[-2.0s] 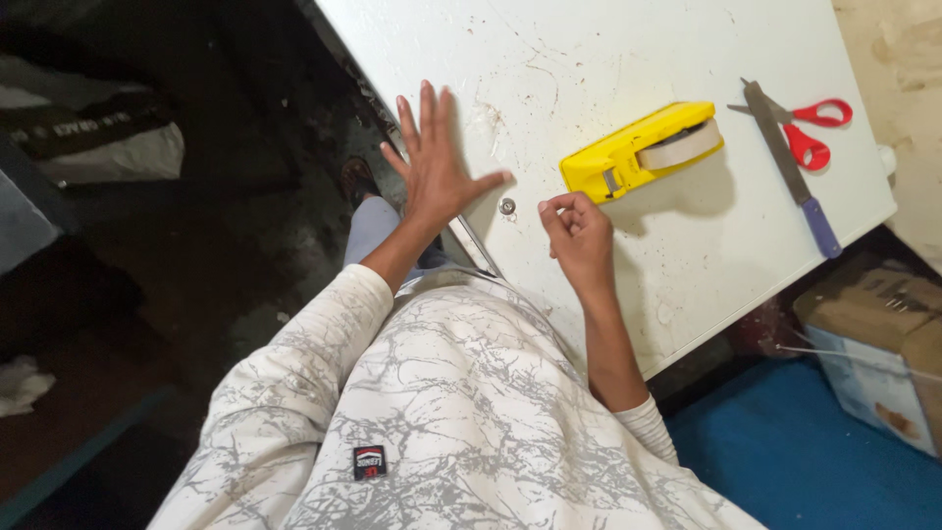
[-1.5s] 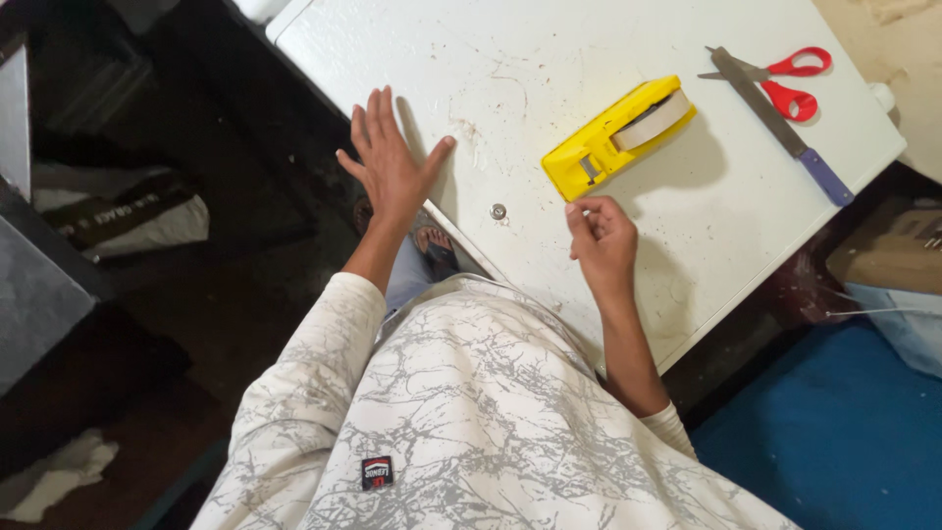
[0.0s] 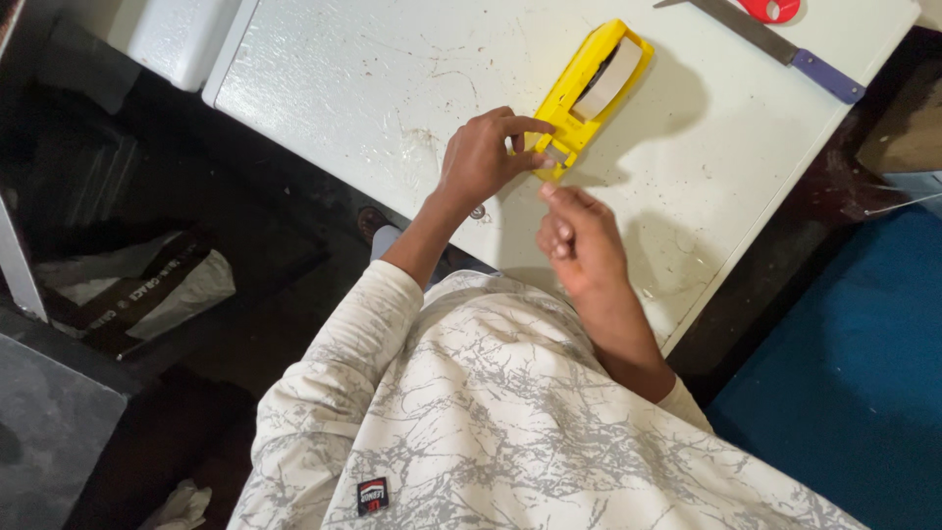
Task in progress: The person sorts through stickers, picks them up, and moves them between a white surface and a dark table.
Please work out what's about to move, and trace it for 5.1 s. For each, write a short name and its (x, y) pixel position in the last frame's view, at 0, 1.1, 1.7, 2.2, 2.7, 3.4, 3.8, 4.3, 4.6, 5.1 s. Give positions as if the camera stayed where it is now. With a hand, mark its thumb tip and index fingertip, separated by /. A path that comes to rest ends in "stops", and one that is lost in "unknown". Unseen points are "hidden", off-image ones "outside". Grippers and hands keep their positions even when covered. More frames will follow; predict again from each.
yellow tape dispenser: (589, 100) (582, 104) (591, 140) stops
strip of clear tape: (551, 180) (526, 207) (483, 221) (416, 150) stops
left hand: (550, 166)/(549, 129) (536, 175)/(524, 172) (463, 180)/(459, 181) (384, 128)/(378, 130) (385, 135)/(380, 137) (386, 126)/(327, 117) (438, 161)/(363, 122) (441, 162)/(353, 120) (413, 138)/(320, 106) (390, 120)/(304, 101)
right hand: (554, 192)/(556, 201) (520, 236)/(514, 238) (500, 234)/(497, 237) (437, 160)/(447, 169) (435, 162)/(448, 169) (435, 165)/(455, 168) (443, 170)/(467, 163) (477, 214)/(491, 205) (476, 210)/(490, 199) (471, 209)/(484, 197)

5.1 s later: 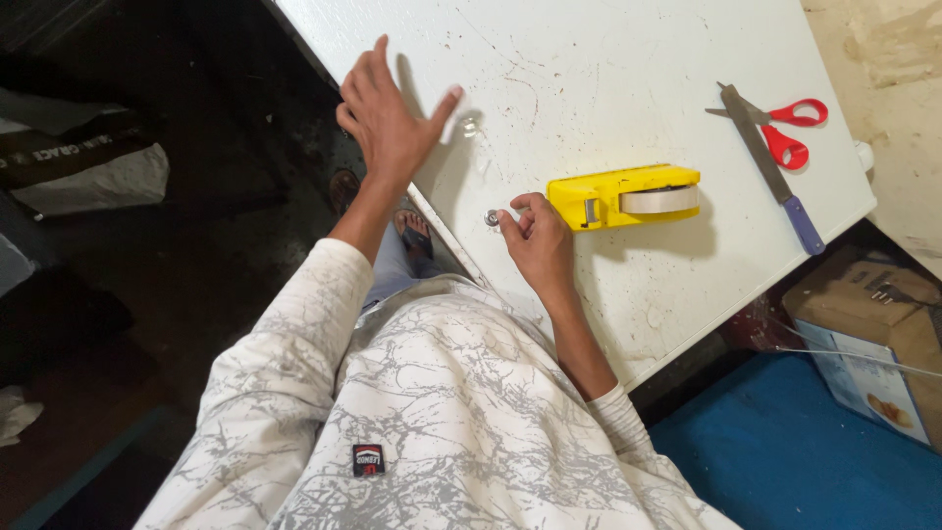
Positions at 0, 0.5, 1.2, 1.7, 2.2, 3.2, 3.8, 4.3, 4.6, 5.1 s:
yellow tape dispenser: (623, 197) (623, 197) (623, 197) (623, 197) (623, 197) (663, 204) (658, 204) (649, 211) stops
strip of clear tape: hidden hidden hidden hidden hidden (592, 260) (573, 259) (543, 247) (506, 171) (474, 138)
left hand: (454, 98)/(381, 39) (456, 94)/(379, 26) (476, 125)/(401, 49) (458, 122)/(451, 106) (492, 140)/(498, 116) (611, 243)/(630, 211) (604, 232)/(589, 231) (553, 216)/(549, 214) (502, 154)/(498, 144) (445, 113)/(440, 113)
right hand: (500, 214)/(515, 208) (496, 214)/(512, 206) (496, 218)/(511, 204) (501, 224)/(513, 211) (543, 242)/(546, 232) (597, 282)/(588, 279) (550, 280)/(539, 281) (538, 272)/(530, 271) (518, 199)/(518, 205) (506, 161)/(507, 167)

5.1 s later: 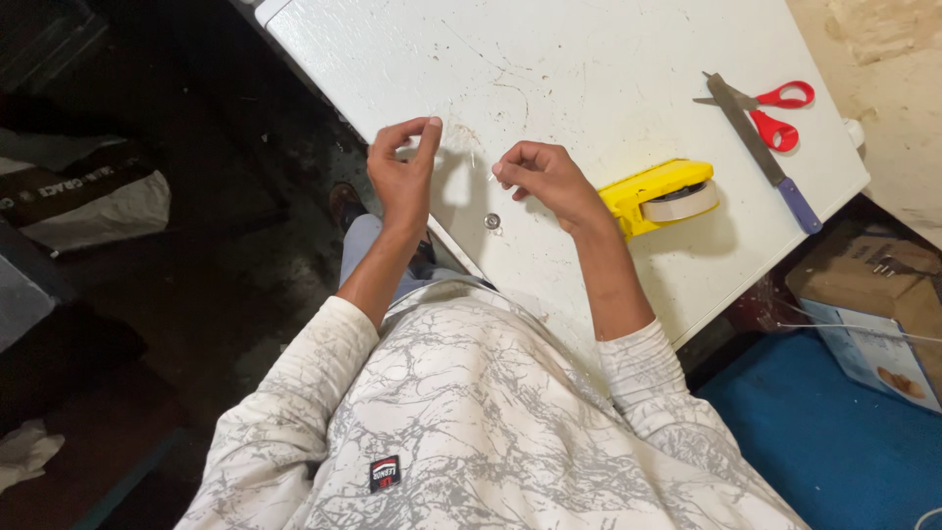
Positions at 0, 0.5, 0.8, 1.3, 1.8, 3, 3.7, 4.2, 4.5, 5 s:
strip of clear tape: (467, 147) (469, 135) (467, 132) (459, 134) (456, 136) (450, 134) (469, 136) stops
left hand: (438, 126)/(432, 126) (439, 133)/(432, 139) (436, 134)/(428, 143) (427, 135)/(419, 143) (425, 138)/(415, 144) (417, 137)/(358, 111) (475, 136)/(401, 79) (480, 171)/(461, 121) (487, 197)/(479, 148) (495, 230)/(492, 179)
right hand: (499, 167)/(501, 173) (503, 139)/(511, 140) (499, 138)/(507, 134) (479, 168)/(481, 143) (465, 176)/(481, 139) (414, 191)/(435, 135) (489, 185)/(525, 141) (500, 197)/(539, 154) (505, 196)/(538, 156) (508, 199)/(540, 161)

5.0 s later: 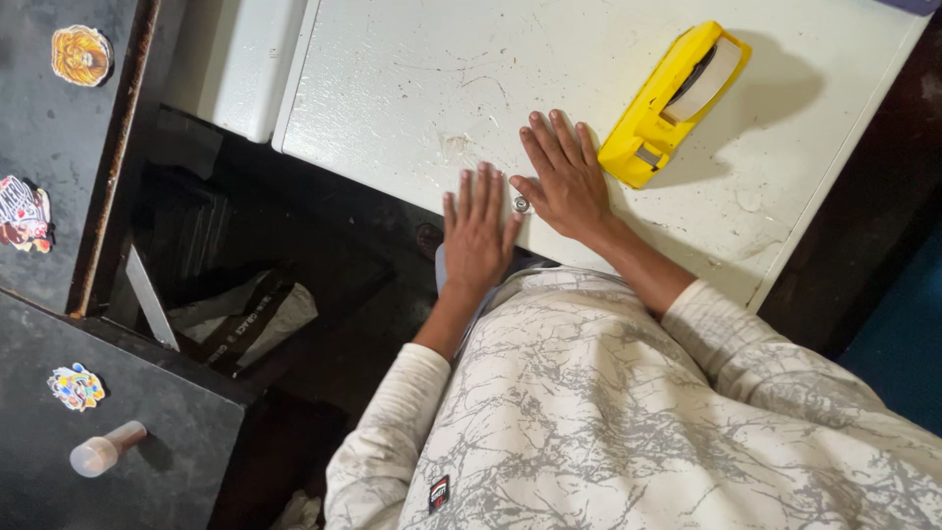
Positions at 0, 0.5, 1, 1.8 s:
left hand: (519, 213)/(495, 169) (587, 175)/(577, 128) (642, 165)/(645, 130) (634, 165)/(628, 137)
right hand: (515, 180)/(527, 129) (668, 128)/(676, 142) (685, 137)/(680, 145) (620, 219)/(623, 228)

